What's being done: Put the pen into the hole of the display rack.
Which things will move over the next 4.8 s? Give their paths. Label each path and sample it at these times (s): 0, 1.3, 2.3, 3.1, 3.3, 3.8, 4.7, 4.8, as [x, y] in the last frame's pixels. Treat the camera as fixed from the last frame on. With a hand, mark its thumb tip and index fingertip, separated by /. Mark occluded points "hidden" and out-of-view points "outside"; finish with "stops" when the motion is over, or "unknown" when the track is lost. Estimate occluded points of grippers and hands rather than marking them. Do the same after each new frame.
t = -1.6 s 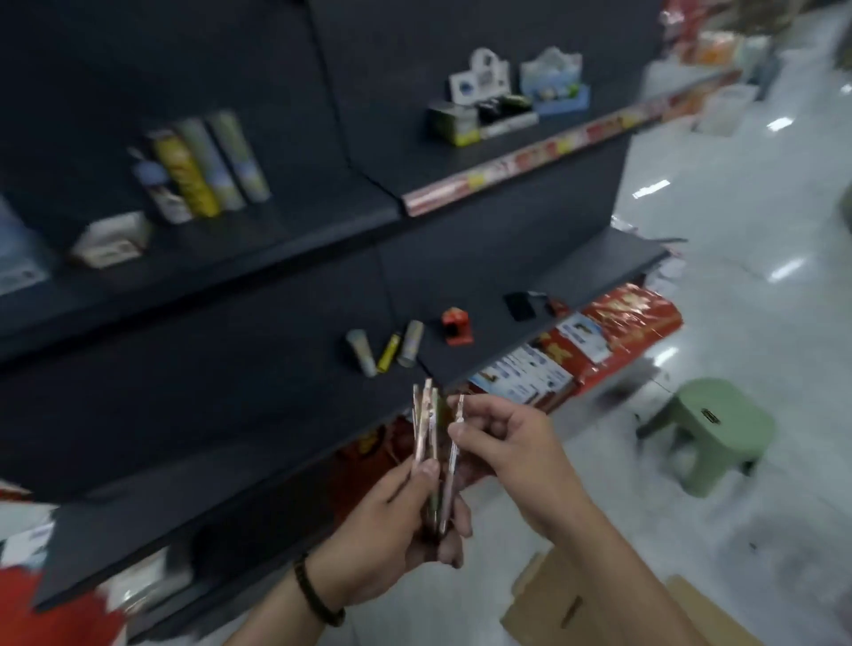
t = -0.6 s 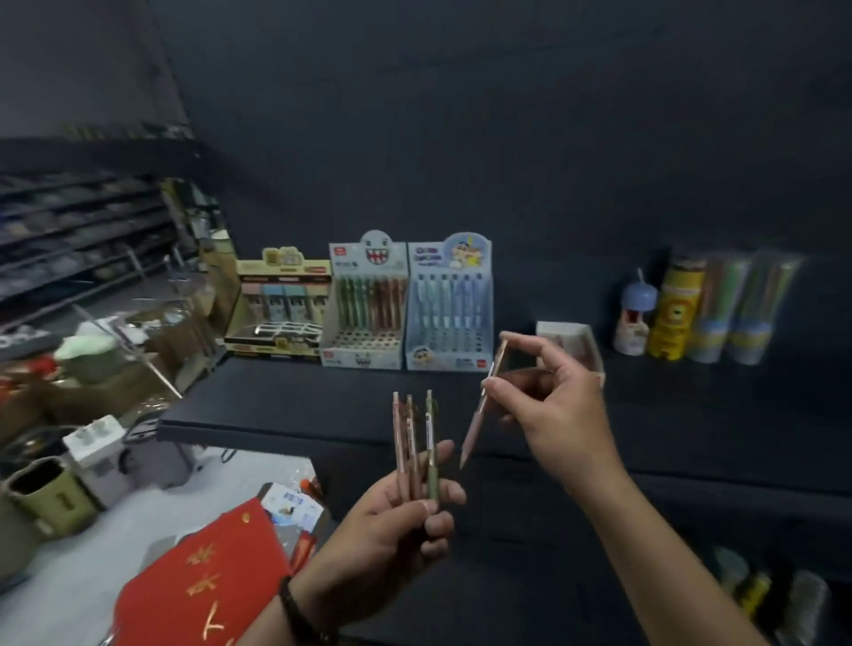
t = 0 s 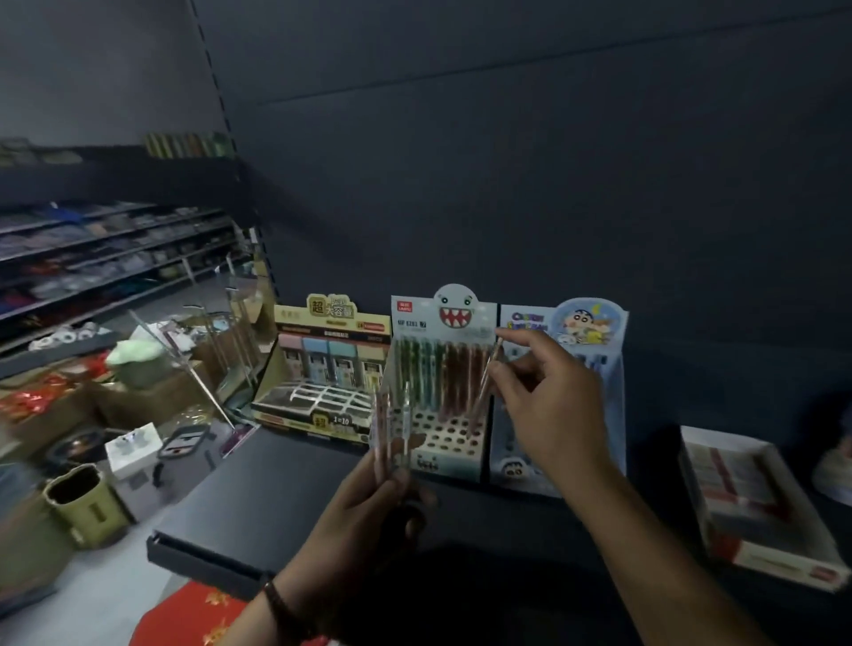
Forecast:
olive green pen: [406, 434] [393, 390] [386, 374] hidden hidden hidden hidden hidden
brownish pink pen: [389, 437] [380, 394] [355, 387] [418, 373] [420, 373] [430, 381] hidden hidden
pink pen: [378, 437] [371, 395] [327, 391] [393, 375] [401, 379] [373, 388] [434, 374] [436, 372]
left hand: [407, 469]/[419, 444] [387, 432]/[413, 419] [351, 416]/[354, 416] [397, 406]/[414, 423] [403, 407]/[419, 418] [371, 417]/[378, 432] [420, 416]/[415, 427] [431, 418]/[423, 425]
right hand: [495, 364]/[496, 337] [404, 380]/[405, 347] [385, 358]/[388, 332] [428, 357]/[430, 328] [433, 353]/[436, 323] [441, 354]/[441, 339] [445, 350]/[443, 329] [451, 351]/[448, 327]

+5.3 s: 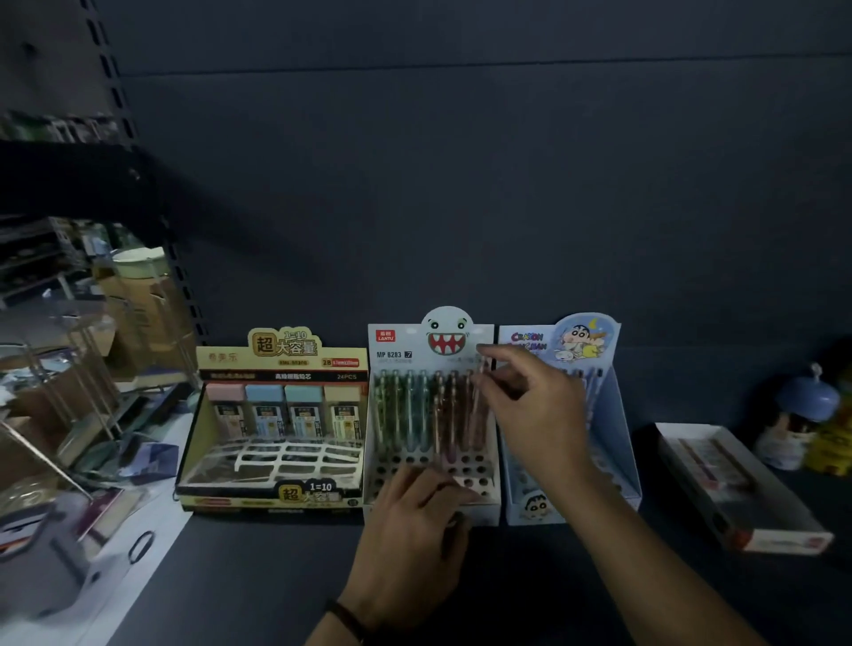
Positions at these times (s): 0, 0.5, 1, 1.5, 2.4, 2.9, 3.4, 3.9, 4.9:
left hand: [467, 517]/[477, 499] [475, 513]/[478, 497] [523, 560]/[529, 544] unknown
right hand: [479, 375]/[479, 347] [473, 393]/[463, 376] [591, 497]/[582, 486] unknown

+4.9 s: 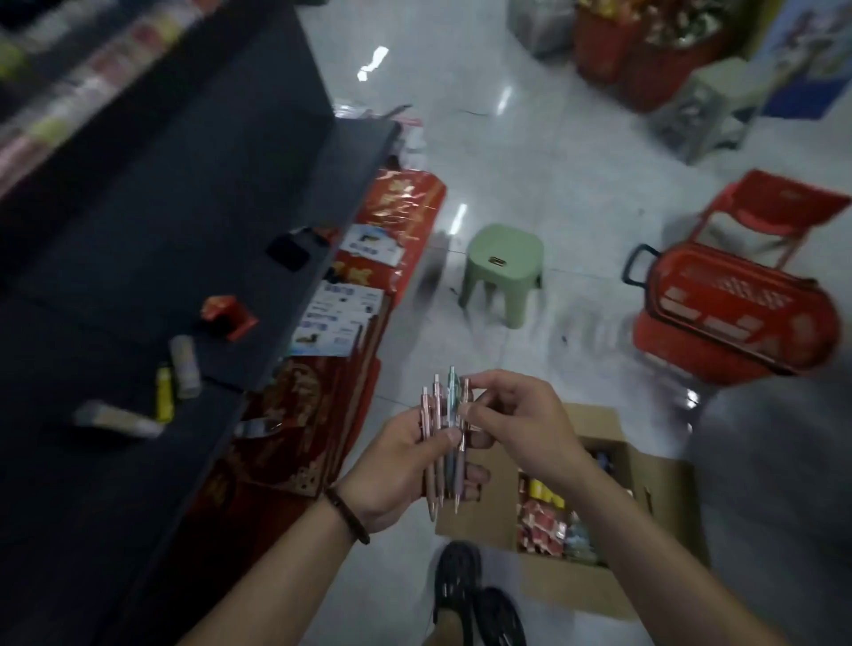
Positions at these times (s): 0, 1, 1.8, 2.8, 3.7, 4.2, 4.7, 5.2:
pale teal pen: [451, 429] outside hidden outside hidden hidden hidden hidden

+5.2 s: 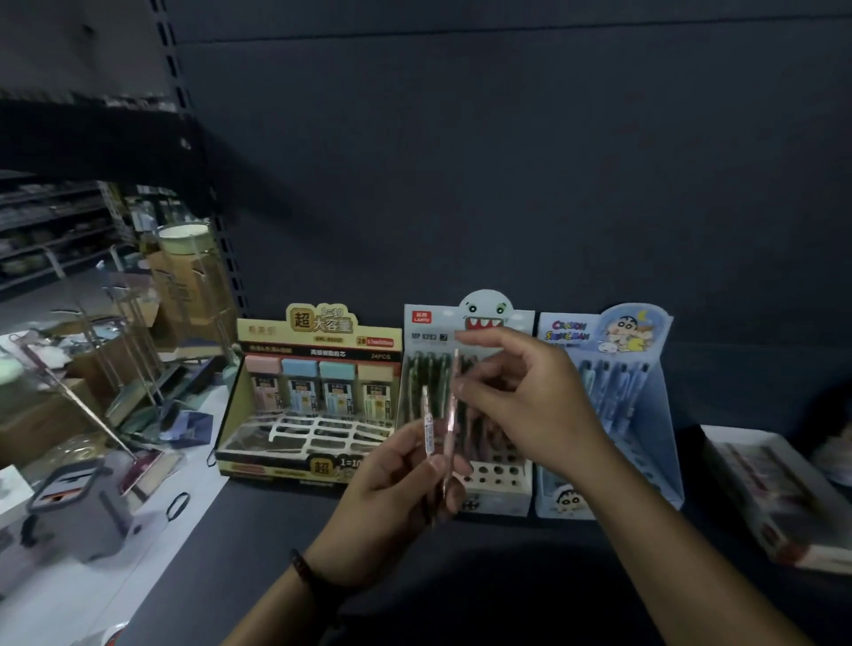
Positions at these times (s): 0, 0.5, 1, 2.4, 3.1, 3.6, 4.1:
pink pen: [451, 416] [536, 389] [516, 405] hidden hidden hidden hidden
pink pen: [430, 450] [451, 434] [456, 432] [510, 405] [519, 417] hidden hidden
left hand: [445, 456]/[461, 436] [454, 439]/[471, 411] [465, 456]/[471, 428] [473, 502]/[488, 484] [474, 508]/[492, 487] outside unknown
right hand: [454, 383]/[455, 338] [552, 357]/[553, 330] [521, 381]/[516, 351] [515, 375]/[516, 357] [532, 418]/[530, 400] outside unknown

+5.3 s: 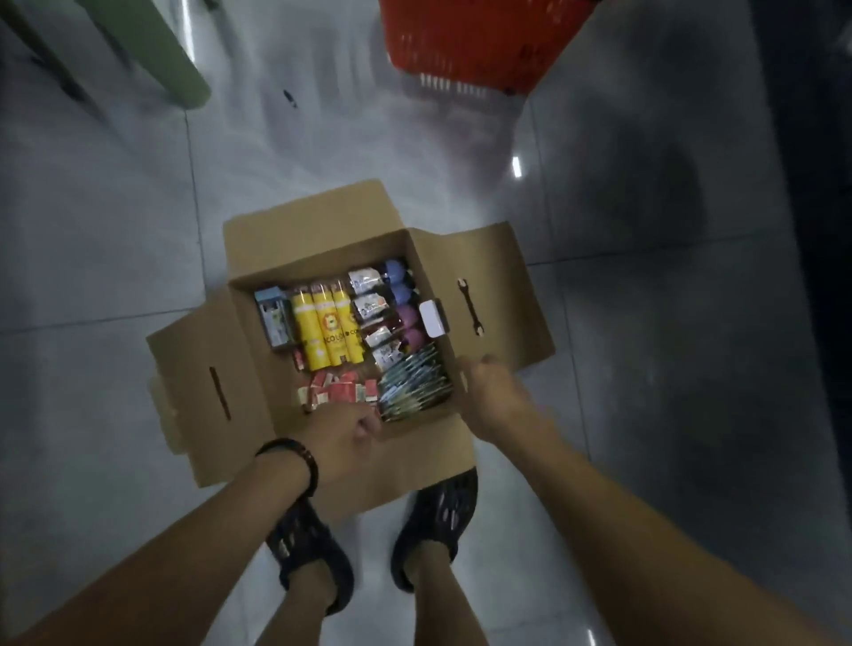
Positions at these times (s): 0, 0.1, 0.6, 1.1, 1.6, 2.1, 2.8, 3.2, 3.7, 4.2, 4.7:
left hand: [364, 439]/[379, 430] [390, 422]/[402, 416] [416, 403]/[415, 384] [413, 398]/[415, 390] [362, 377]/[370, 373] unknown
right hand: [458, 397]/[458, 375] [454, 377]/[447, 355] [457, 364]/[455, 348] [455, 363]/[454, 345] [427, 347]/[430, 344] unknown

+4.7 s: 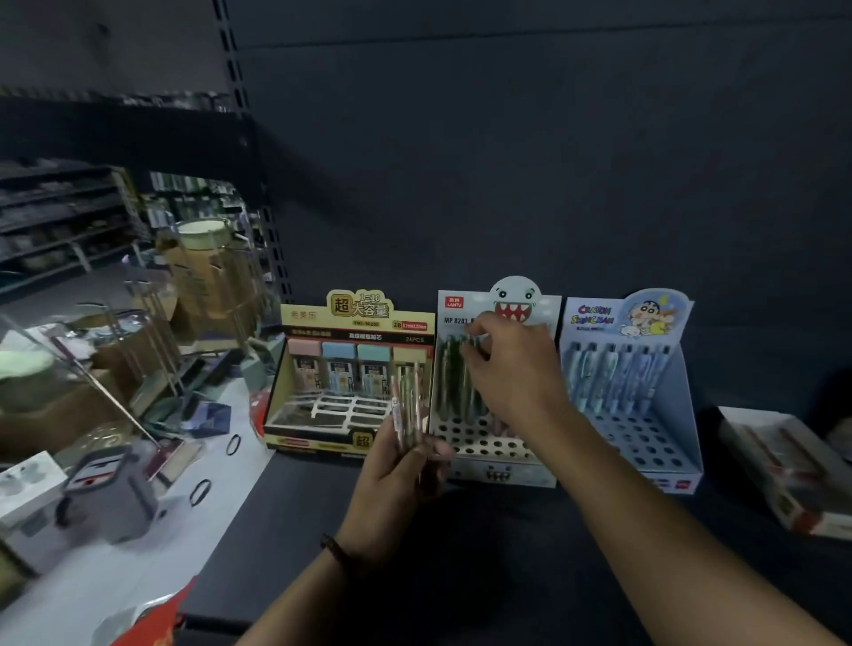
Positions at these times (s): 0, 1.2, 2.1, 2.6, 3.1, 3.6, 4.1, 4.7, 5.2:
pink pen: [417, 410] [550, 375] [547, 402] hidden hidden hidden hidden hidden hidden
olive green pen: [409, 413] [483, 401] [501, 408] [504, 395] [464, 380] [447, 396] [451, 392] stops
pink pen: [398, 416] [471, 409] [482, 423] [465, 410] [384, 394] [409, 384] [458, 387] [552, 389] [531, 405]
left hand: [422, 446]/[429, 432] [486, 428]/[500, 411] [503, 454]/[497, 444] [482, 434]/[487, 423] [390, 428]/[405, 387] [411, 426]/[424, 388] [448, 425]/[447, 407] [507, 494]/[520, 456] [510, 489]/[525, 459]
right hand: [469, 340]/[466, 324] [564, 347]/[565, 315] [551, 370]/[545, 355] [511, 373]/[517, 337] [467, 352]/[467, 320] [449, 362]/[440, 352] [457, 368]/[460, 362] [552, 362]/[558, 341] [521, 395]/[527, 370]

